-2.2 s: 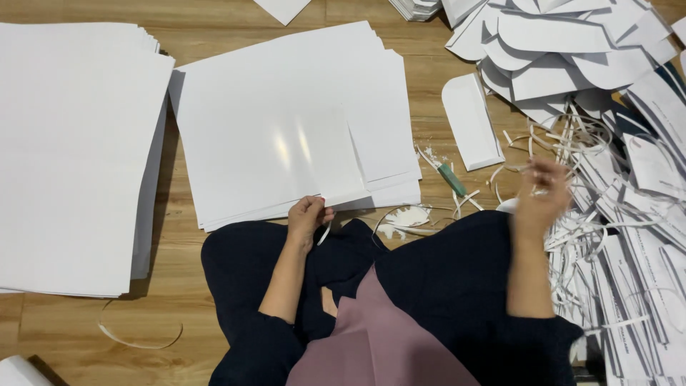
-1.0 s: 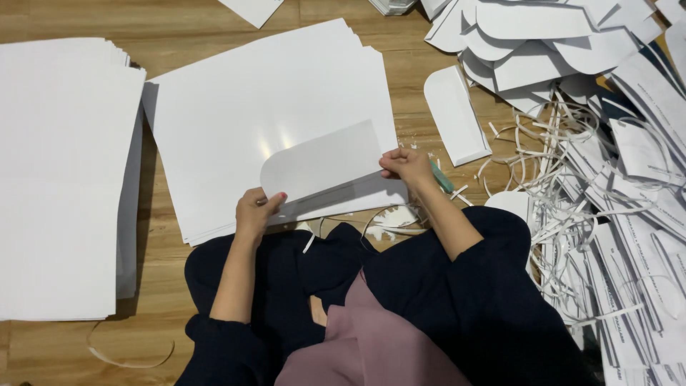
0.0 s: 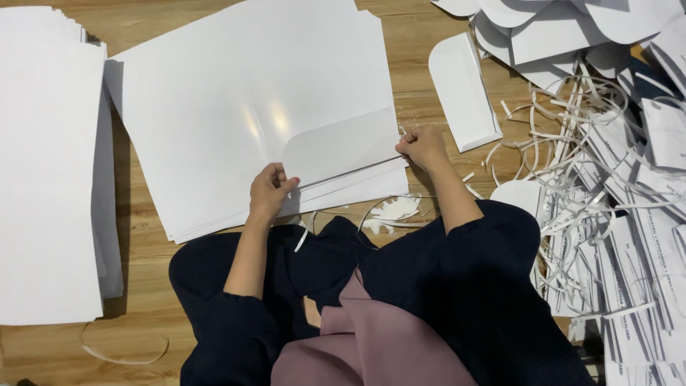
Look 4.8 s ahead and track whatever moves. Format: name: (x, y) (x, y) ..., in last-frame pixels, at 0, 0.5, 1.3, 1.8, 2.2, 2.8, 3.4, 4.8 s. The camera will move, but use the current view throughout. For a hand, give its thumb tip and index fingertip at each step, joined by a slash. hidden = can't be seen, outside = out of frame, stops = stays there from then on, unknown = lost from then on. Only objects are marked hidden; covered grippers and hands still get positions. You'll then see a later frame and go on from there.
small green hand tool: (444, 163) (444, 163) (444, 163) (444, 163) (444, 163) (444, 163) (377, 167) (475, 174)
left hand: (297, 182)/(291, 175) (298, 184)/(292, 177) (297, 185)/(290, 176) (298, 185)/(288, 177) (299, 187)/(288, 177) (326, 175)/(313, 137) (350, 172)/(343, 142) (160, 190)/(141, 190)
right hand: (401, 147)/(400, 146) (401, 148)/(400, 147) (399, 149)/(399, 145) (399, 149)/(400, 145) (400, 149)/(400, 145) (384, 158)/(390, 155) (382, 170)/(381, 159) (378, 164)/(395, 158)

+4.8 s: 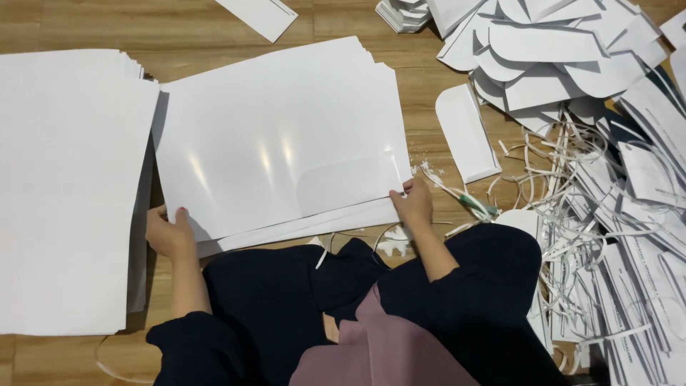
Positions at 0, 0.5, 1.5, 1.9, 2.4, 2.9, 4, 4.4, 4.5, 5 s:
printed folder sheet with white inside: (277, 139) (347, 120) (302, 130) (308, 128) (303, 130) (303, 134) (493, 113) outside outside outside
left hand: (187, 212)/(170, 211) (267, 203)/(260, 199) (268, 198)/(264, 195) (306, 199)/(285, 165) (322, 207)/(326, 166) (317, 211)/(325, 169) (317, 229)/(296, 205) (319, 231)/(300, 204) (318, 230)/(300, 204) (298, 220)/(276, 198)
right hand: (391, 193)/(405, 189) (372, 162)/(353, 133) (318, 186)/(337, 147) (321, 185)/(336, 147) (362, 167)/(404, 131) (337, 72)/(372, 37) (588, 153)/(602, 139) outside (602, 174)/(614, 157) (482, 180)/(477, 173)

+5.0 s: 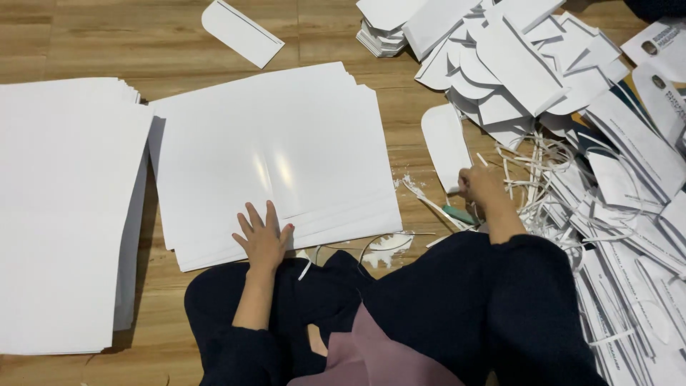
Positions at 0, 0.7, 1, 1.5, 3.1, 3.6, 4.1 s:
white paper pocket with rounded corner: (447, 148) (309, 186) (295, 202) (302, 201) (310, 207) (306, 207) (325, 195)
left hand: (289, 225)/(268, 205) (319, 243)/(317, 244) (316, 241)/(315, 246) (317, 247)/(317, 255) (319, 253)/(317, 259) (320, 253)/(320, 260) (316, 247)/(315, 254)
right hand: (465, 186)/(461, 179) (330, 245)/(330, 240) (320, 248)/(320, 246) (322, 250)/(325, 250) (349, 223)/(350, 222) (326, 257)/(330, 257) (609, 243)/(619, 199)

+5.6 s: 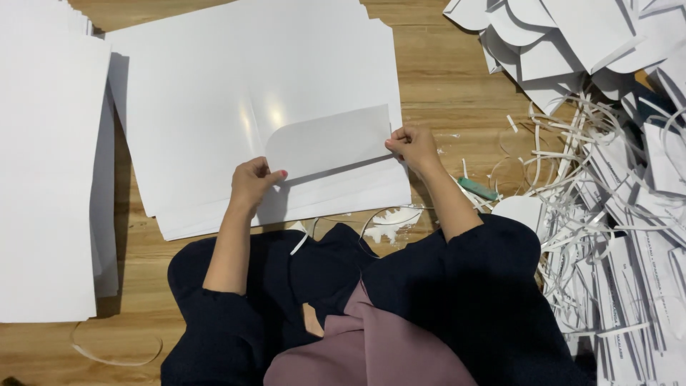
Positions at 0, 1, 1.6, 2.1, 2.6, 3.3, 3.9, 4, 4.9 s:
white paper pocket with rounded corner: (328, 144) (334, 165) (330, 143) (330, 135) (330, 141) stops
left hand: (282, 176)/(274, 178) (288, 194)/(275, 200) (281, 177)/(271, 181) (281, 168)/(274, 177) (283, 170)/(275, 179) (283, 173)/(275, 180) (284, 176)/(276, 179) (284, 176)/(276, 179) (284, 173)/(271, 172)
right hand: (386, 143)/(391, 139) (396, 159)/(400, 155) (388, 145)/(403, 132) (386, 132)/(391, 127) (389, 145)/(390, 142) stops

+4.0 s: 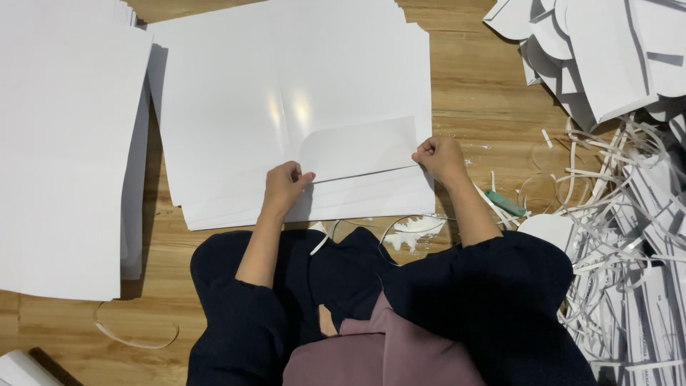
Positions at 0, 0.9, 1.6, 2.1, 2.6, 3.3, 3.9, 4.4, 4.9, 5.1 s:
small green hand tool: (505, 202) (505, 202) (510, 204) (502, 206) (446, 155) (351, 190) (291, 213) (397, 154) (364, 166) (400, 177)
left hand: (311, 177)/(302, 179) (311, 175)/(298, 172) (390, 163)/(394, 139) (391, 162)/(389, 135) (391, 163)/(388, 134) (404, 136)/(388, 134) (391, 137)/(379, 137) (353, 166)/(351, 137) (358, 156)/(353, 140) (341, 148)/(339, 145)
right hand: (417, 157)/(419, 153) (415, 155)/(420, 151) (467, 191)/(472, 180) (515, 198)/(500, 183) (444, 164)/(445, 151) (392, 183)/(395, 176) (309, 217)/(312, 205) (399, 161)/(399, 146) (368, 178)/(370, 166) (337, 202)/(332, 193)

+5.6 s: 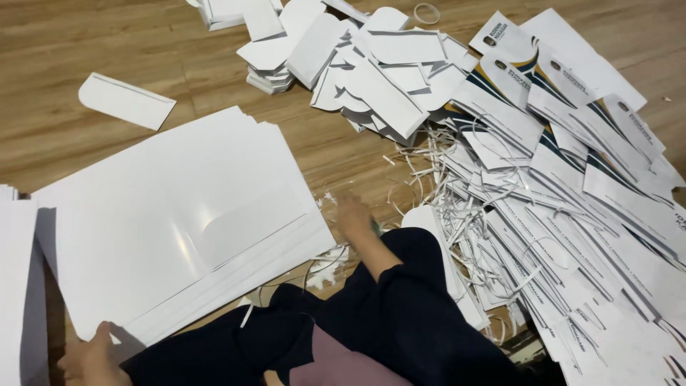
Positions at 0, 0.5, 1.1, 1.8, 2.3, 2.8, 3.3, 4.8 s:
white paper pocket with rounded corner: (249, 214) (252, 216) (255, 219) (254, 215) (261, 218) (290, 208) (290, 211) (312, 203)
large glossy white folder sheet: (167, 220) (169, 217) (168, 222) (168, 219) (174, 219) (205, 210) (208, 211) (235, 199)
left hand: (105, 327)/(71, 325) (89, 329)/(64, 315) (95, 329)/(113, 341) (78, 319)/(78, 322) (106, 318)/(82, 295) (136, 314)/(128, 321) (147, 298)/(139, 312) (178, 290)/(165, 311)
right hand: (342, 213)/(337, 196) (306, 238)/(293, 214) (308, 235)/(299, 214) (315, 228)/(308, 213) (313, 215)/(314, 205) (337, 196)/(339, 193) (343, 205)/(342, 198) (334, 197)/(340, 208)

